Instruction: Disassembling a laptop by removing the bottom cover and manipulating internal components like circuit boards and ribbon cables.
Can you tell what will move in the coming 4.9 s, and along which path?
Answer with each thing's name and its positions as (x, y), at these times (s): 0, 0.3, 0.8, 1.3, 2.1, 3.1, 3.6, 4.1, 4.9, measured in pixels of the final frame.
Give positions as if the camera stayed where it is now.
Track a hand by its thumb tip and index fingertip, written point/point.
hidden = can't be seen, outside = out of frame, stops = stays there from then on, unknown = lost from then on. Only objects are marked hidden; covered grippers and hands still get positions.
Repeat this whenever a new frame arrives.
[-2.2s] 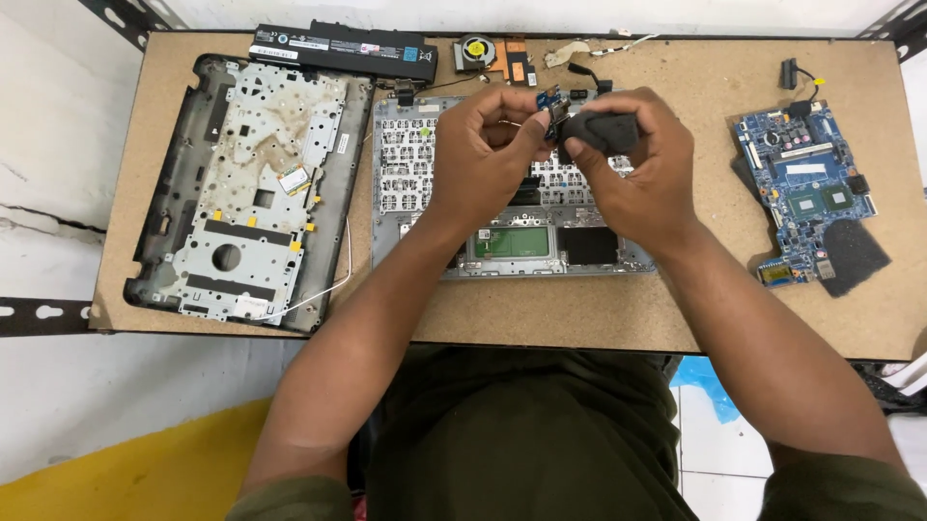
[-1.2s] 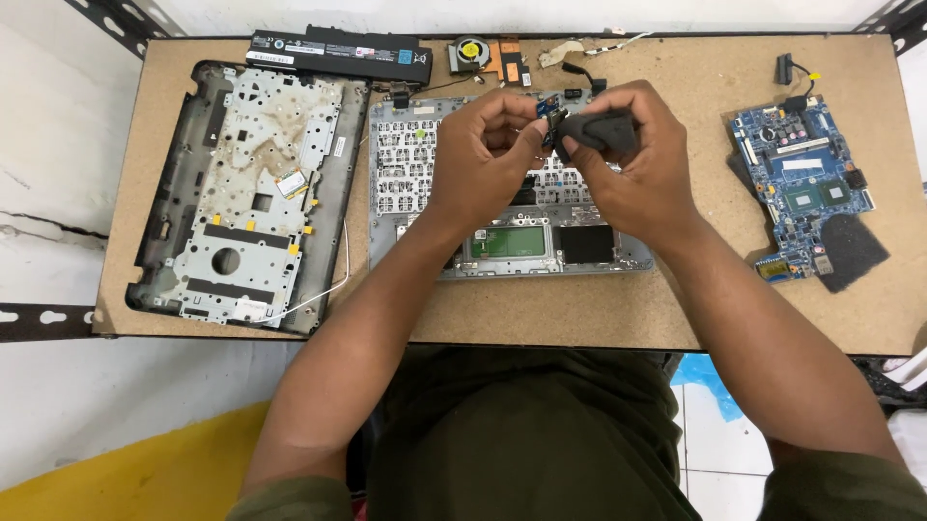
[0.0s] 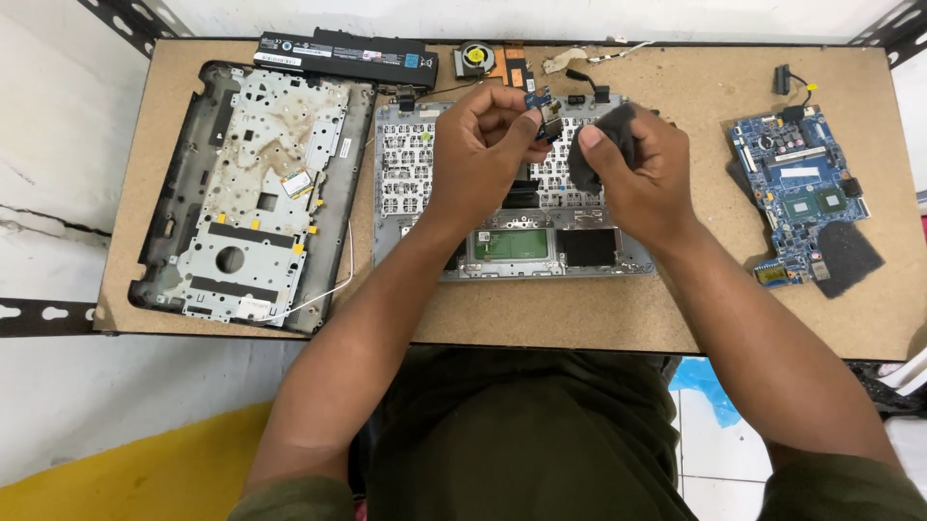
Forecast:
dark foam cleaning pad: (605, 142) (608, 136) (603, 159) (595, 168) (591, 165) (595, 177) (584, 191) (587, 176) (592, 175)
right hand: (586, 132)/(596, 163) (586, 125)/(598, 117) (569, 140)/(573, 156) (553, 160)/(547, 154) (568, 151)/(570, 146) (558, 162)/(552, 162) (559, 172)/(553, 167) (564, 154)/(560, 157) (570, 148)/(560, 149)

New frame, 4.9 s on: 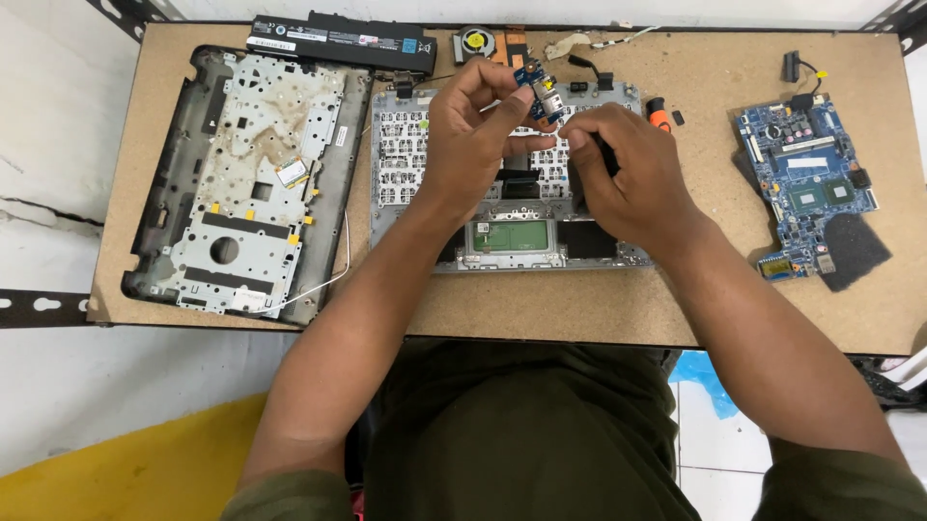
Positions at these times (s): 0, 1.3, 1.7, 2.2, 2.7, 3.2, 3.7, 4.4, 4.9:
small blue USB circuit board: (542, 94) (551, 102) (544, 103) (542, 103) (540, 104) (542, 109) (539, 106) (563, 127) (564, 127)
dark foam cleaning pad: (595, 164) (590, 146) (587, 145) (620, 127) (598, 148) (600, 149) (619, 141) (623, 136) (613, 138)
left hand: (530, 95)/(520, 100) (544, 112)/(533, 117) (540, 106)/(531, 112) (535, 101)/(526, 110) (535, 104)/(530, 110) (538, 107)/(530, 114) (535, 103)/(530, 109) (561, 127)/(551, 131) (566, 130)/(559, 134)
right hand: (573, 136)/(563, 137) (559, 133)/(566, 118) (554, 137)/(563, 120) (584, 109)/(592, 97) (564, 125)/(560, 115) (557, 128)/(561, 118) (581, 117)/(581, 104) (585, 113)/(584, 101) (576, 120)/(582, 119)

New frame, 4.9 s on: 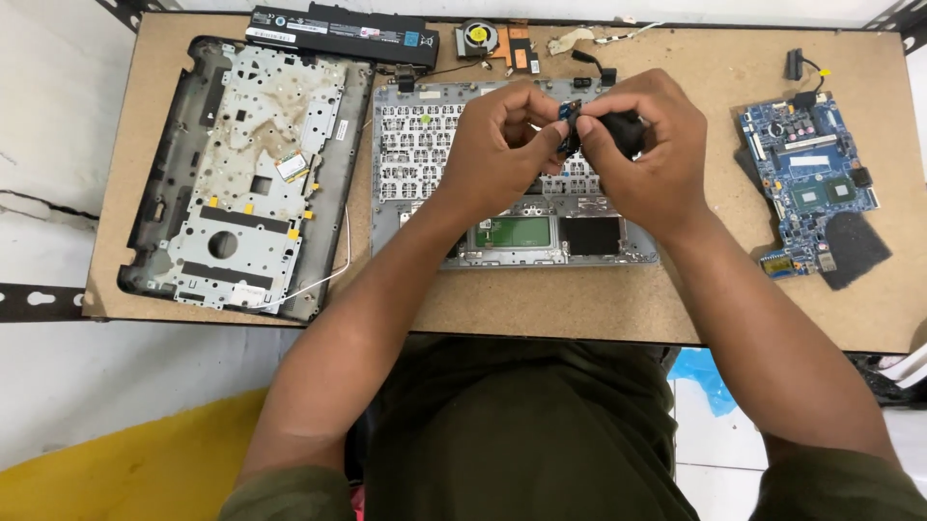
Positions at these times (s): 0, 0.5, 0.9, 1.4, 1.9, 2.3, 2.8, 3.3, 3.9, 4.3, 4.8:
small blue USB circuit board: (569, 123) (578, 129) (578, 131) (571, 125) (569, 127) (569, 131) (577, 133) (563, 118) (557, 107) (558, 101) (544, 92)
dark foam cleaning pad: (618, 135) (620, 140) (622, 143) (614, 152) (604, 155) (602, 156) (610, 158) (598, 152) (594, 140) (585, 139) (576, 134)
left hand: (571, 126)/(564, 129) (574, 131)/(575, 135) (574, 134)/(572, 137) (565, 124)/(560, 129) (568, 126)/(563, 130) (572, 132)/(567, 135) (573, 134)/(571, 140) (558, 116)/(556, 121) (552, 104)/(539, 107) (550, 101)/(539, 101) (539, 88)/(530, 94)
right hand: (581, 115)/(587, 115) (588, 122)/(589, 119) (595, 119)/(588, 122) (599, 110)/(595, 108) (583, 122)/(581, 119) (584, 124)/(579, 123) (592, 126)/(585, 129) (604, 98)/(613, 92) (600, 96)/(605, 96) (584, 112)/(589, 101) (554, 179)/(568, 98)

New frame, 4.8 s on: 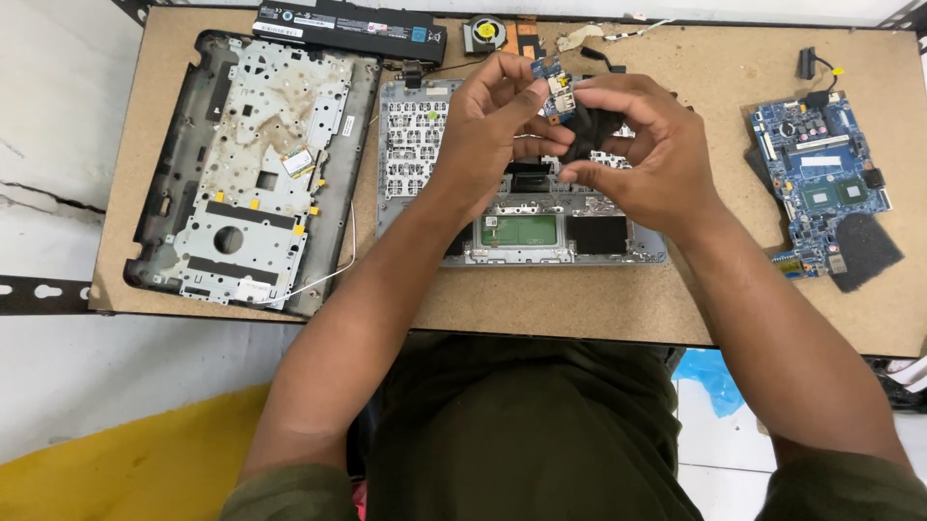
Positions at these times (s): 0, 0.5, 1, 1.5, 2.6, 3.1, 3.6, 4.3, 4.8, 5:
small blue USB circuit board: (555, 88) (552, 88) (556, 88) (576, 115) (569, 109) (564, 110) (558, 107) stops
left hand: (550, 84)/(540, 90) (546, 83)/(536, 89) (549, 87)/(537, 92) (568, 108)/(572, 74) (563, 107)/(557, 93) (561, 111)/(549, 85) (554, 108)/(540, 74) (559, 112)/(544, 79) (554, 110)/(540, 78) (547, 109)/(534, 77)
right hand: (563, 177)/(579, 95) (571, 149)/(576, 105) (594, 118)/(597, 106) (601, 131)/(611, 106) (595, 124)/(595, 90) (601, 117)/(601, 104) (596, 123)/(587, 99) (593, 119)/(587, 111) (592, 123)/(581, 113) (566, 152)/(575, 111)

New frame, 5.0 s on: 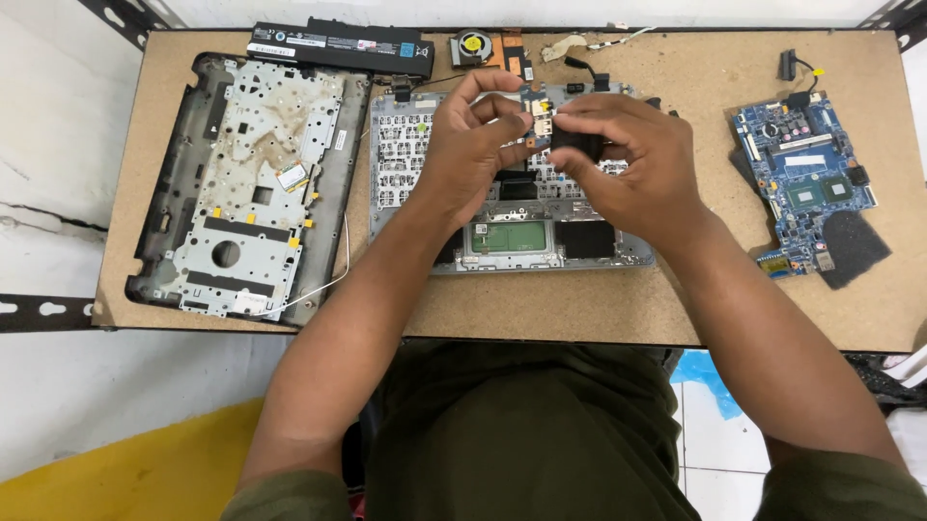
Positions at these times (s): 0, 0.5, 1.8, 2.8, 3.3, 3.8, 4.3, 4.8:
small blue USB circuit board: (537, 120) (534, 111) (559, 118) stops
dark foam cleaning pad: (575, 143) (575, 138) (583, 124) stops
left hand: (531, 119)/(516, 88) (531, 111)/(513, 85) (547, 121)/(562, 98) (541, 136)/(550, 88) (538, 136)/(553, 79) (536, 136)/(551, 83) (537, 131)/(560, 87) (536, 131)/(561, 83)
right hand: (548, 160)/(555, 121) (550, 152)/(556, 115) (581, 122)/(573, 110) (578, 128)/(572, 112) (577, 123)/(572, 105) (576, 125)/(568, 106) (569, 131)/(563, 114) (574, 124)/(567, 109)

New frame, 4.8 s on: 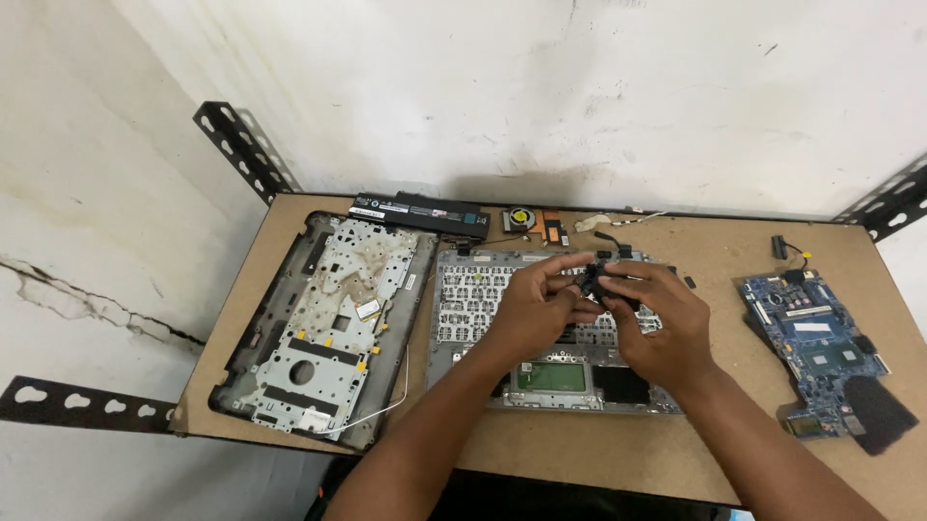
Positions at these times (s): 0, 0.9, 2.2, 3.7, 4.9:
dark foam cleaning pad: (611, 291) (611, 293) (607, 286) (629, 273) (636, 282)
right hand: (606, 289)/(601, 278) (602, 291)/(596, 282) (598, 292)/(598, 280) (640, 264)/(638, 252) (623, 275)/(627, 268)

